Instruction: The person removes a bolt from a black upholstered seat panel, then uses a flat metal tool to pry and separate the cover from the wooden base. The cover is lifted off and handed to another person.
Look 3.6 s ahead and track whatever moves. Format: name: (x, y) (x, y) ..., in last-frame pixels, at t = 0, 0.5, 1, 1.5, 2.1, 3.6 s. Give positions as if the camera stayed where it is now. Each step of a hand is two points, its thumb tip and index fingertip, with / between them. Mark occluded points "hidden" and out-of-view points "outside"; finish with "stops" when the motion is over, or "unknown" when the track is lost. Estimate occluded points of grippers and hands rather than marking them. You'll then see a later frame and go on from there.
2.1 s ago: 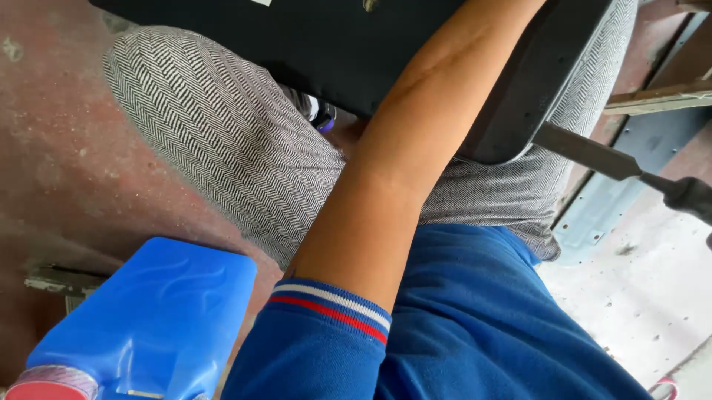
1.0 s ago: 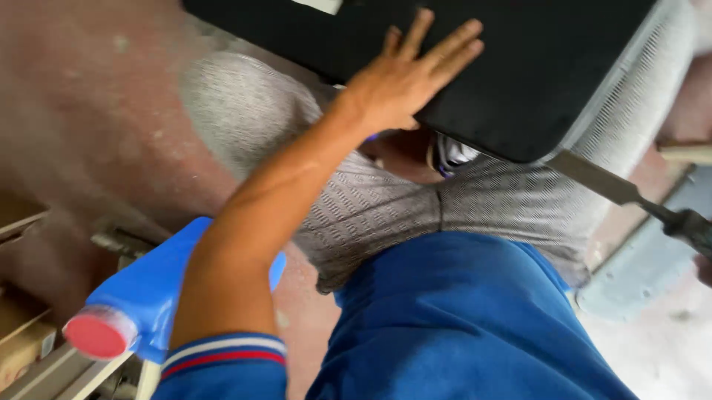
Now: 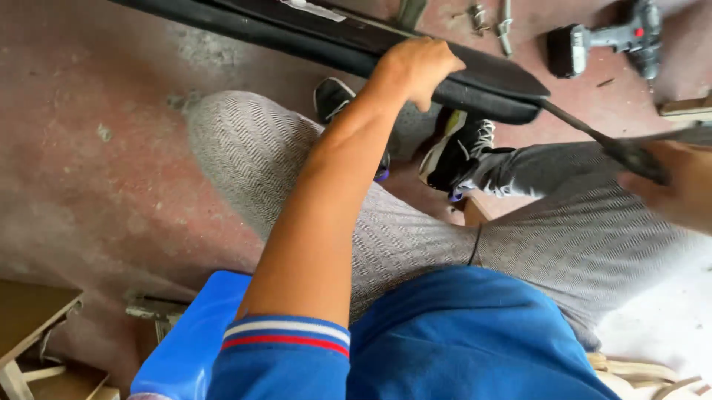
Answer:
black upholstered seat panel: (311, 33) (290, 21) (312, 23) (306, 20) (323, 20) (306, 35)
flat metal chisel with black handle: (601, 138) (568, 130) (574, 127) (560, 118) (538, 114) (470, 91)
left hand: (419, 106)/(457, 72) (449, 63)/(435, 62) (438, 70)/(420, 60) (442, 68)/(419, 59) (455, 54)/(417, 49) (313, 35)/(308, 27)
right hand: (623, 176)/(627, 155) (594, 178)/(593, 167) (610, 168)/(610, 143) (587, 142)/(593, 118) (550, 140)/(576, 136) (501, 132)/(507, 96)

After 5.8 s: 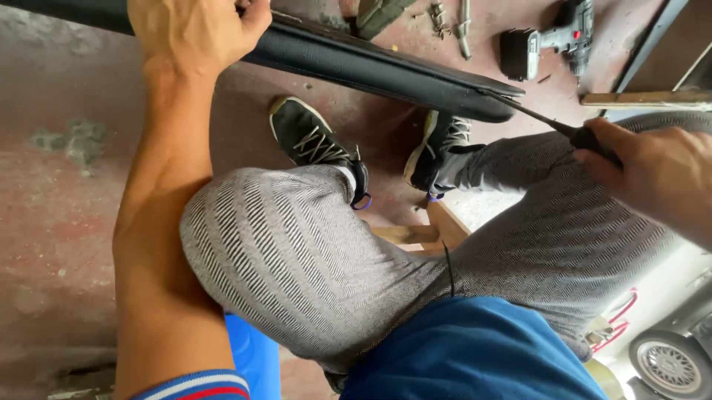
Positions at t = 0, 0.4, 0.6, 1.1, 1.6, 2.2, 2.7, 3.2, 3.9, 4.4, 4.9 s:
flat metal chisel with black handle: (564, 130) (527, 157) (567, 157) (558, 146) (531, 166) (547, 163) (541, 148) (525, 162) (531, 140) (514, 159) (525, 145)
right hand: (580, 153)/(596, 132) (533, 190)/(551, 156) (592, 198)/(596, 153) (588, 183)/(587, 143) (537, 215)/(555, 173) (567, 207)/(577, 164) (571, 185)/(573, 143) (545, 207)/(555, 166) (559, 177)/(562, 141) (529, 202)/(542, 165) (557, 181)/(556, 141)

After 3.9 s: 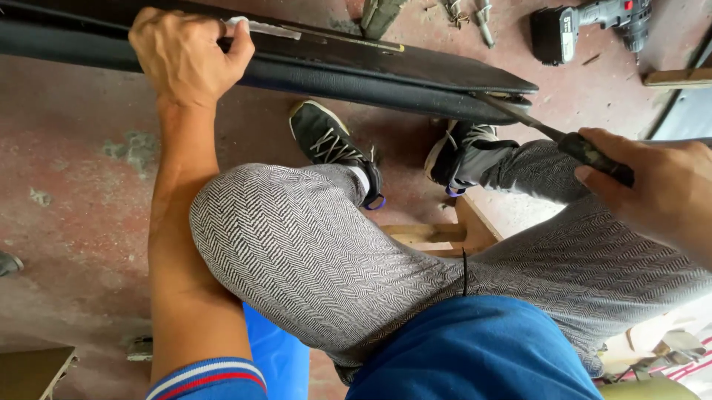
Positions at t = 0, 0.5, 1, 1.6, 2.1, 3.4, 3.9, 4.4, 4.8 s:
black upholstered seat panel: (258, 56) (258, 54) (255, 59) (255, 49) (261, 56) (249, 59) (245, 57) (249, 57) (240, 58)
flat metal chisel with black handle: (552, 133) (534, 154) (545, 139) (529, 139) (499, 161) (483, 133) (455, 142) (475, 121) (454, 150)
left hand: (241, 23)/(225, 33) (245, 21)/(226, 32) (241, 25)/(228, 36) (242, 22)/(215, 42) (244, 21)/(226, 36) (243, 30)/(234, 47) (240, 25)/(230, 47) (244, 22)/(234, 44) (263, 49)/(245, 36)
right hand: (584, 171)/(588, 133) (551, 200)/(565, 159) (581, 176)/(580, 133) (556, 191)/(566, 143) (507, 205)/(524, 166) (518, 176)/(521, 127) (481, 191)/(490, 148) (504, 161)/(508, 112) (462, 190)/(470, 150)

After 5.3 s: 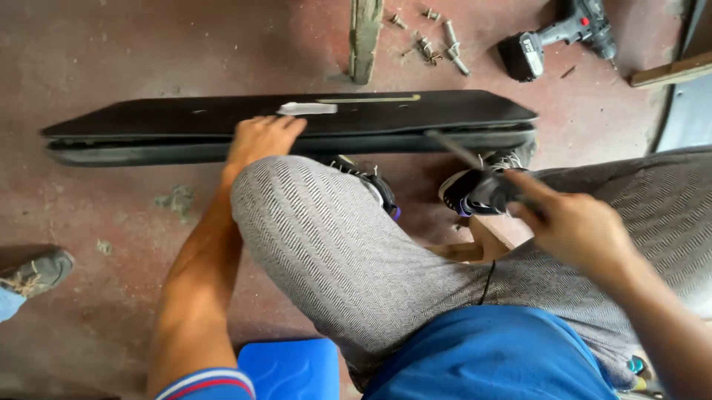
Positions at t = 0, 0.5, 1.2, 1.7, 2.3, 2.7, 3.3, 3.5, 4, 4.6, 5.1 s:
black upholstered seat panel: (295, 126) (342, 130) (335, 135) (342, 130) (343, 132) (341, 132) (339, 138) (340, 137) (335, 124) (337, 135) (340, 128)
flat metal chisel with black handle: (486, 170) (517, 162) (518, 169) (506, 172) (499, 185) (490, 188) (495, 182) (487, 182) (473, 170) (458, 166) (459, 170)
left hand: (306, 158)/(302, 124) (291, 136)/(275, 127) (284, 144)/(257, 136) (290, 129)/(264, 119) (296, 151)/(268, 136) (275, 143)/(271, 136) (295, 153)/(270, 135) (295, 153)/(269, 132) (294, 129)/(264, 118) (296, 140)/(264, 127) (294, 132)/(263, 122)
right hand: (512, 209)/(512, 169) (546, 197)/(541, 152) (548, 197)/(547, 159) (523, 210)/(534, 168) (504, 221)/(511, 187) (499, 227)/(509, 190) (516, 215)/(523, 171) (507, 212)/(511, 172) (485, 208)/(493, 174) (485, 193)/(482, 153) (473, 209)/(477, 169)

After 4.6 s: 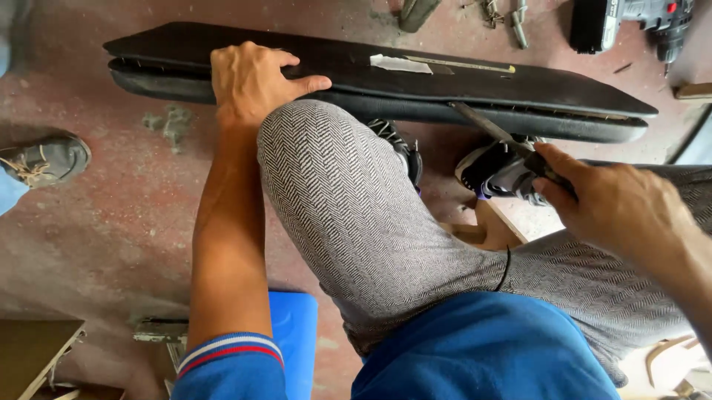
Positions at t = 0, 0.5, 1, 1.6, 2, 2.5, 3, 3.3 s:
black upholstered seat panel: (378, 83) (385, 76) (385, 84) (388, 82) (390, 81) (389, 84) (390, 85) (392, 72)
flat metal chisel with black handle: (515, 146) (508, 150) (501, 149) (494, 144) (491, 153) (488, 157) (481, 147) (461, 146)
left hand: (334, 80)/(295, 56) (333, 70)/(296, 49) (339, 84)/(298, 58) (338, 85)/(300, 60) (337, 88)/(302, 62) (339, 83)/(300, 59) (340, 86)/(303, 62) (340, 66)/(302, 48)
right hand: (541, 180)/(543, 137) (516, 195)/(527, 153) (525, 188)/(527, 143) (511, 177)/(516, 141) (510, 196)/(515, 156) (511, 194)/(514, 147) (498, 182)/(501, 141) (475, 186)/(482, 152)

